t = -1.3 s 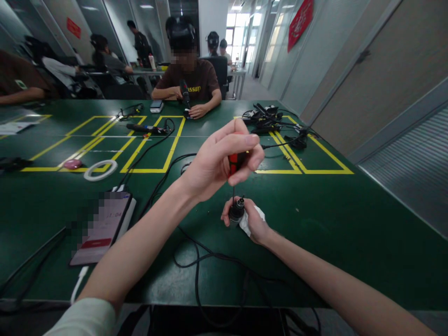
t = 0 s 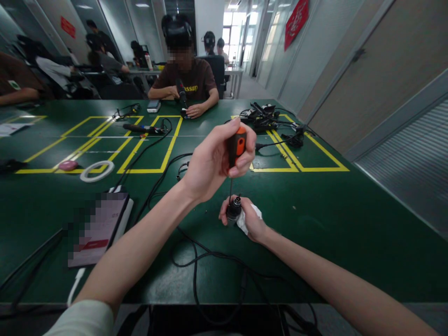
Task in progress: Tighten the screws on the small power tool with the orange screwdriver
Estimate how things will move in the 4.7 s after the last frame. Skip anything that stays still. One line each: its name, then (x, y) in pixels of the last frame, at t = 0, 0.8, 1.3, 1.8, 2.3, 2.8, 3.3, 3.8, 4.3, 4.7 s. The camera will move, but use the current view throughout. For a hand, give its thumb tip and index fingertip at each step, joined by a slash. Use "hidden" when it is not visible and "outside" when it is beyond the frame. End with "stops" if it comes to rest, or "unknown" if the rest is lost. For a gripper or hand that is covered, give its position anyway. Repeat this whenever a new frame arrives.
left hand: (241, 95)/(248, 153) (241, 100)/(256, 148) (263, 124)/(247, 138) (243, 101)/(262, 148) (270, 121)/(245, 147) (258, 106)/(251, 153) (250, 97)/(246, 154) (232, 93)/(236, 149) (230, 93)/(222, 155) (264, 110)/(236, 146)
right hand: (231, 192)/(222, 215) (230, 193)/(222, 215) (229, 193)/(222, 215) (230, 192)/(223, 215) (230, 193)/(223, 215) (230, 193)/(223, 216) (230, 193)/(223, 215) (234, 192)/(224, 211) (235, 192)/(230, 208) (236, 192)/(231, 209)

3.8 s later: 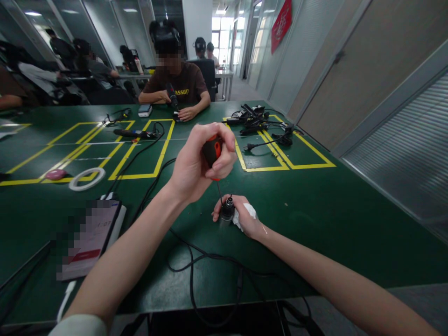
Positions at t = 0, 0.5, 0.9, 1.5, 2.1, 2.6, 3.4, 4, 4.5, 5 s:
left hand: (217, 98)/(223, 152) (215, 98)/(211, 158) (246, 114)/(224, 149) (230, 109)/(231, 149) (226, 102)/(235, 144) (226, 95)/(238, 148) (248, 126)/(230, 141) (240, 119)/(224, 138) (248, 128)/(221, 139) (232, 110)/(236, 145)
right hand: (226, 193)/(218, 212) (228, 193)/(224, 209) (228, 193)/(226, 210) (232, 194)/(225, 210) (232, 194)/(220, 210) (232, 195)/(221, 211) (234, 200)/(218, 209) (232, 201)/(218, 203) (231, 203)/(219, 205) (233, 194)/(221, 196)

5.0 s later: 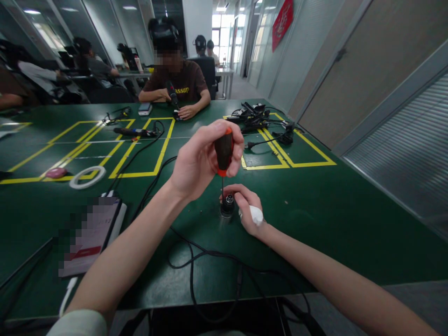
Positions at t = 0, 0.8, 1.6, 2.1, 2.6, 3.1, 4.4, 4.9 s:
left hand: (231, 105)/(235, 142) (237, 111)/(234, 138) (224, 99)/(229, 140) (221, 100)/(231, 132) (246, 128)/(228, 135) (227, 103)/(235, 135) (238, 118)/(229, 138) (239, 114)/(232, 135)
right hand: (233, 192)/(221, 194) (225, 190)/(219, 208) (226, 190)/(219, 205) (226, 190)/(223, 203) (226, 190)/(221, 204) (226, 191)/(223, 204) (224, 191)/(218, 210) (222, 192)/(219, 208)

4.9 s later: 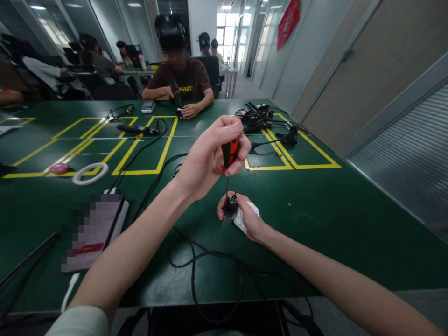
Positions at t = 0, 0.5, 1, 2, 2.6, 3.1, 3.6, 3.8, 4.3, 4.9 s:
left hand: (249, 113)/(240, 135) (242, 105)/(242, 141) (236, 97)/(244, 143) (244, 116)/(240, 140) (253, 118)/(241, 140) (249, 111)/(249, 148) (239, 100)/(258, 147) (254, 113)/(252, 153) (243, 100)/(251, 151) (253, 116)/(241, 146)

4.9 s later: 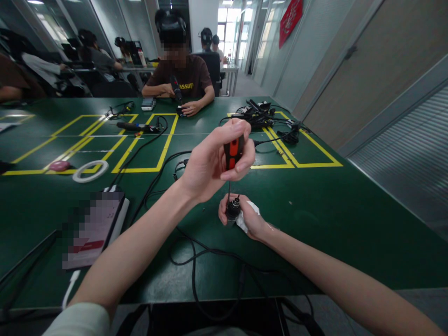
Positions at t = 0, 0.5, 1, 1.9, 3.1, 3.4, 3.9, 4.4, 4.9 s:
orange and black screwdriver: (231, 167) (233, 168) (231, 167) (230, 167) (231, 165) (225, 162) (213, 165) (225, 166) (225, 168)
left hand: (257, 111)/(244, 142) (247, 94)/(247, 150) (244, 95)/(256, 146) (236, 90)/(254, 146) (241, 147)/(253, 148) (236, 172)/(245, 155) (225, 184)/(236, 171) (230, 190)/(236, 199) (230, 194)/(239, 199)

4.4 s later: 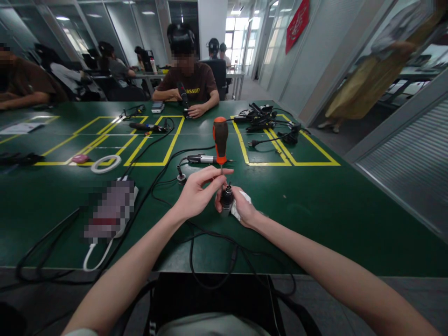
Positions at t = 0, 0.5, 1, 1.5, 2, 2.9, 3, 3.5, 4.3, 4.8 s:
left hand: (225, 177)/(230, 186) (224, 179)/(233, 186) (224, 183)/(226, 182) (223, 180)/(224, 182) (224, 177)/(226, 168) (238, 182)/(223, 176) (235, 179)/(227, 171) (232, 177)/(223, 174) (229, 174)/(226, 165) (237, 181)/(229, 154)

